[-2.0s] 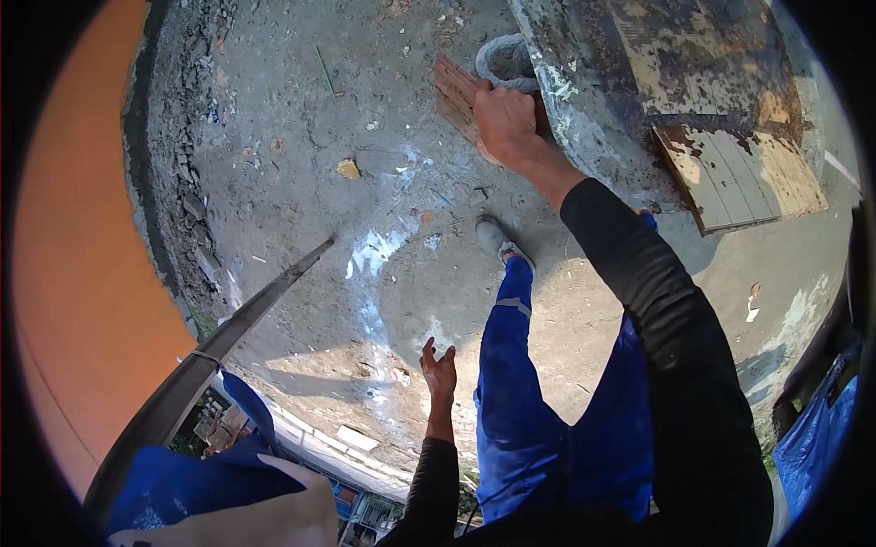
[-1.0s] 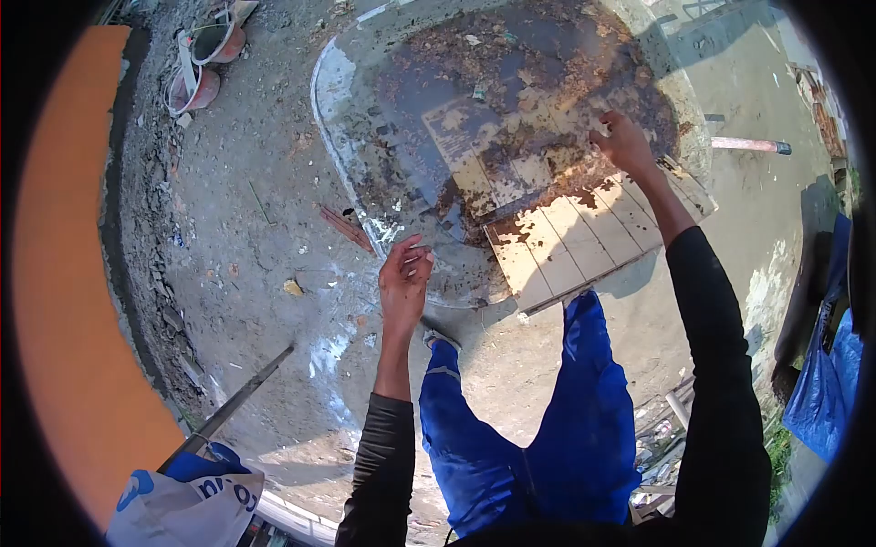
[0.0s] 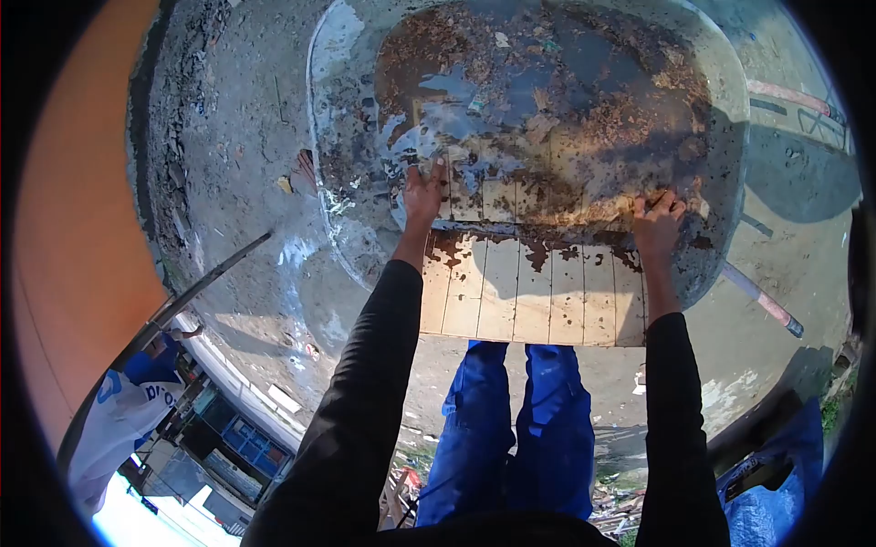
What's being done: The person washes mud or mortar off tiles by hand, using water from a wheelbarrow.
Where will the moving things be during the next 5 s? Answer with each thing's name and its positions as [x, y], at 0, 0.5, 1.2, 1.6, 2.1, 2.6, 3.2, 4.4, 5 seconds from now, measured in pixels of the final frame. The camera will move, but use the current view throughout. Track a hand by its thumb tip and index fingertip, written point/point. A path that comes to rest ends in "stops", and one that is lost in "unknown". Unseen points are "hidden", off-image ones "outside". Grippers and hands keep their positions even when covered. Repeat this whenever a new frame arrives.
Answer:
stack of muddy cream tiles with brown backs: [541, 178] [534, 184] [512, 163] [486, 165] [648, 186] hidden [807, 291] [227, 498] [257, 280]
left hand: [445, 162]/[424, 170] [437, 169]/[432, 176] [432, 169]/[429, 179] [411, 177]/[405, 174] [595, 282]/[542, 293] [746, 460]/[744, 375] [357, 474]/[353, 466] [391, 452]/[396, 448] [386, 475]/[390, 473]
right hand: [648, 200]/[677, 190] [658, 200]/[666, 188] [665, 185]/[675, 169] [578, 221]/[600, 191] [508, 358]/[623, 269] [790, 388]/[829, 327] [834, 319]/[836, 302] outside [246, 283]/[253, 273]

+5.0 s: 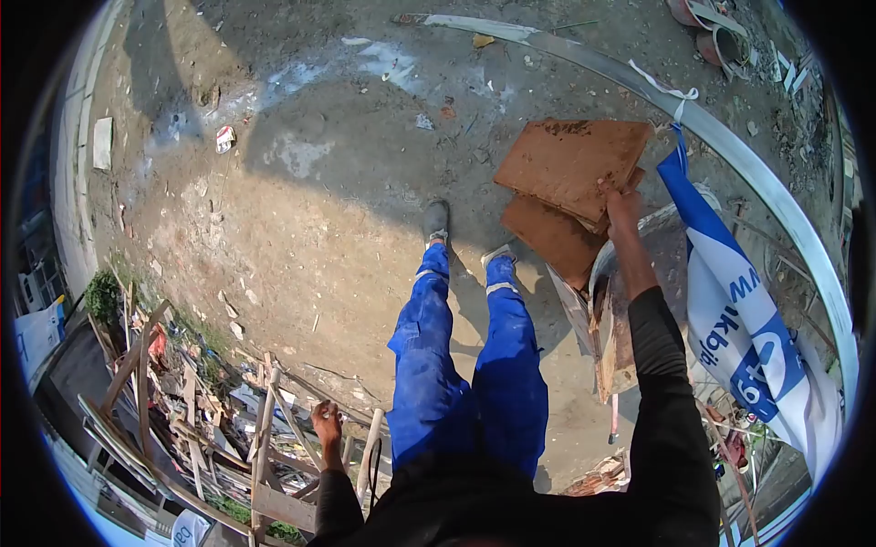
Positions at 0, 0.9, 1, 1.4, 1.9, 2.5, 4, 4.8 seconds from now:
stack of muddy cream tiles with brown backs: [571, 164] [570, 157] [571, 161] [575, 169] [599, 178] [628, 189] stops
left hand: [335, 404]/[330, 400] [356, 399]/[349, 393] [351, 399]/[344, 394] [352, 390]/[345, 383] [448, 285]/[442, 269] [641, 281]/[643, 255] [611, 302]/[597, 283] [622, 312]/[605, 300]
right hand: [601, 180]/[601, 180] [587, 179]/[592, 186] [589, 184]/[594, 190] [600, 201]/[608, 209] [635, 313]/[636, 315] [634, 348]/[632, 353] [618, 368]/[613, 375] [616, 378]/[610, 389]

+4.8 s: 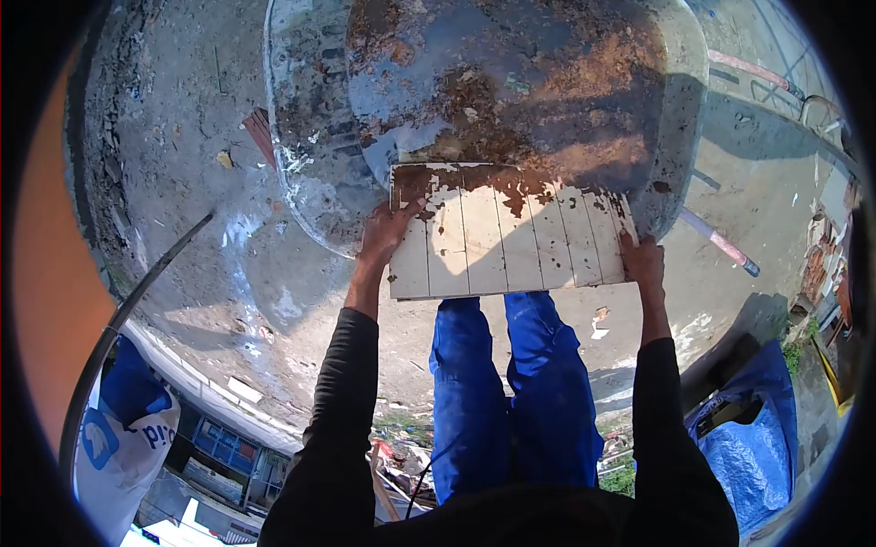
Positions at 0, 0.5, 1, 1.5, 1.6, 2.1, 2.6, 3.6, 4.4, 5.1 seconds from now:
stack of cream grooved tiles with a muddy edge: [509, 232] [500, 235] [428, 355] [259, 361] [234, 358] [218, 338] [234, 255] [242, 227] [254, 199] [262, 139]
left hand: [423, 205]/[411, 210] [417, 206]/[399, 216] [344, 341]/[338, 314] [266, 330]/[273, 315] [251, 335]/[260, 313] [301, 347]/[305, 343] [303, 350]/[297, 348] [287, 232]/[266, 221] [270, 221]/[270, 208] [423, 106]/[385, 92]
right hand: [621, 230]/[643, 243] [625, 239]/[637, 254] [648, 356]/[659, 333] [284, 391]/[292, 363] [240, 390]/[241, 367] [195, 343]/[196, 341] [214, 260]/[215, 257] [245, 256]/[235, 251] [412, 310]/[406, 302] [613, 141]/[635, 142]

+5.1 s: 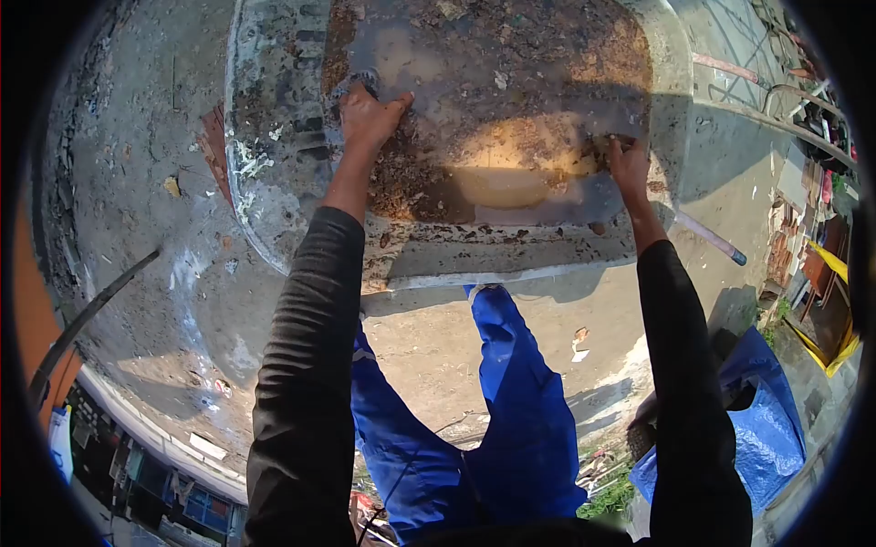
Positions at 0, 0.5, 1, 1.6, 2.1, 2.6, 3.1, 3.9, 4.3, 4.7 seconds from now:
stack of cream grooved tiles with dark wet backs: [500, 157] [519, 135] [520, 130] [508, 122] [501, 127] [502, 118] [617, 32] [756, 132] [740, 146] [742, 172]
left hand: [411, 97]/[363, 84] [432, 87]/[374, 102] [423, 101]/[368, 113] [421, 111]/[376, 132] [399, 107]/[359, 146] [394, 108]/[385, 137] [601, 67]/[548, 59] [704, 164]/[659, 151] [666, 153]/[694, 152] [668, 169]/[687, 174]
right hand: [609, 141]/[628, 142] [606, 151]/[612, 144] [601, 149]/[601, 139] [611, 154]/[601, 135] [613, 157]/[604, 136] [616, 178]/[634, 168] [754, 126]/[727, 97] [784, 104]/[775, 68] [787, 122]/[786, 106] [811, 207]/[819, 186]

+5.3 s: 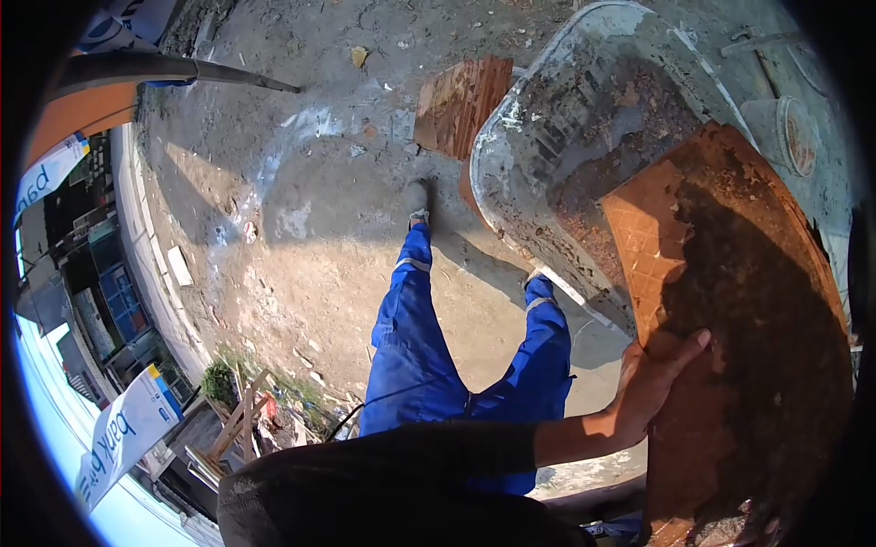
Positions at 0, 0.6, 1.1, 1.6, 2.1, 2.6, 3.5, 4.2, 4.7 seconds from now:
stack of cream grooved tiles with dark wet backs: [732, 335] [369, 131] [372, 110] [402, 103] [405, 98] [423, 102] [441, 110] hidden hidden
left hand: [704, 334]/[703, 346] [347, 142]/[380, 145] [366, 124]/[384, 127] [391, 120]/[409, 124] [394, 119]/[384, 131] [459, 73]/[458, 66] [464, 67]/[468, 53] [495, 270]/[501, 255] [558, 239]/[564, 233]

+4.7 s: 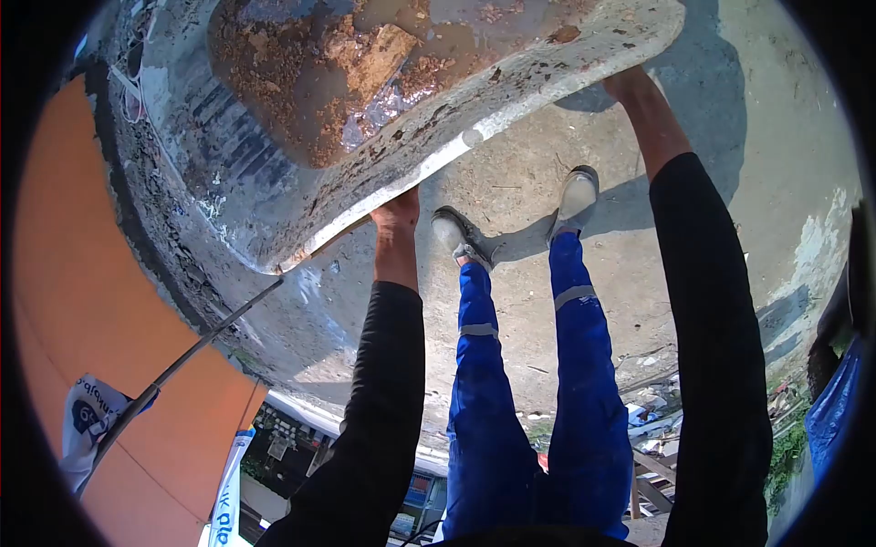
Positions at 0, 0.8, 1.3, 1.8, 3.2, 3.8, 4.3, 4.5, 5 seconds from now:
stack of clean wood-grain tiles: hidden [560, 189] [715, 430] [321, 19] [548, 155] [612, 118] hidden hidden hidden
left hand: [354, 169]/[373, 145] [497, 222]/[483, 238] [587, 525]/[559, 484] [136, 256]/[187, 265] [442, 178]/[443, 189] [412, 150]/[426, 149] [405, 169]/[424, 167] [430, 194]/[445, 192] outside
right hand: [586, 40]/[578, 24] [631, 168]/[654, 178] [769, 490]/[771, 471] [781, 432]/[783, 345] [606, 105]/[626, 109] [616, 78]/[634, 80] [638, 27]/[637, 39] [673, 36]/[661, 40] unknown

